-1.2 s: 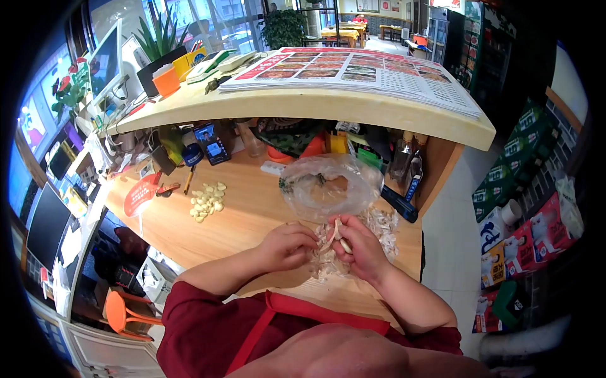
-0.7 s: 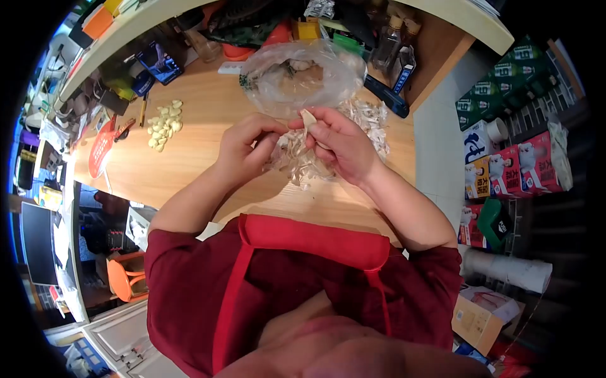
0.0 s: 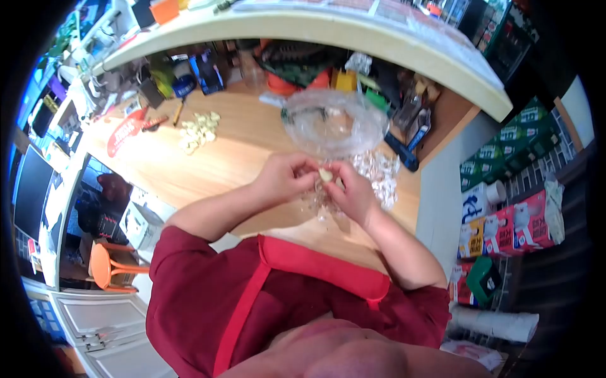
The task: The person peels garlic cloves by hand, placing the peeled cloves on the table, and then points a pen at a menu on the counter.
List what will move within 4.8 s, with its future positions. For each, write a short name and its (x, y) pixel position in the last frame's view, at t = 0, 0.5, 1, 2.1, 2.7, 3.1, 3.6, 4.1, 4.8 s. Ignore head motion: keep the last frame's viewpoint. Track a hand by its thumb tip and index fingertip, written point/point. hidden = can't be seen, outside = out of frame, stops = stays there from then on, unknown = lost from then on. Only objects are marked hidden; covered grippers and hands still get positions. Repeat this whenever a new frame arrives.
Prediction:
garlic clove: (325, 175) (328, 181) (327, 181) (332, 181) (356, 153) (357, 159) hidden hidden hidden
left hand: (313, 175)/(314, 172) (318, 178)/(320, 176) (317, 180)/(320, 175) (324, 179)/(323, 173) (321, 171)/(322, 168) (320, 180)/(325, 170) (294, 143)/(323, 156) (234, 123)/(232, 118) (209, 170)/(203, 150)
right hand: (326, 184)/(328, 166) (326, 189)/(333, 173) (329, 187)/(334, 174) (327, 190)/(333, 173) (361, 161)/(352, 153) (366, 149)/(350, 147) (287, 195)/(290, 169) (362, 270)/(373, 256) (358, 263)/(368, 251)

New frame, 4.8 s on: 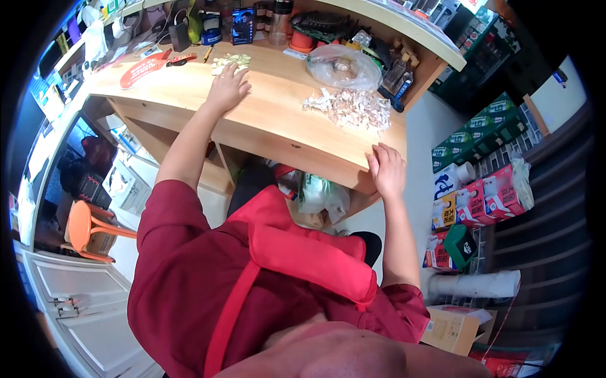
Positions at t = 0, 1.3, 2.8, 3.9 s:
red pen: hidden hidden outside (439, 39)
right hand: (371, 156)/(378, 148) (423, 39)/(411, 27) outside (448, 40)/(444, 38)

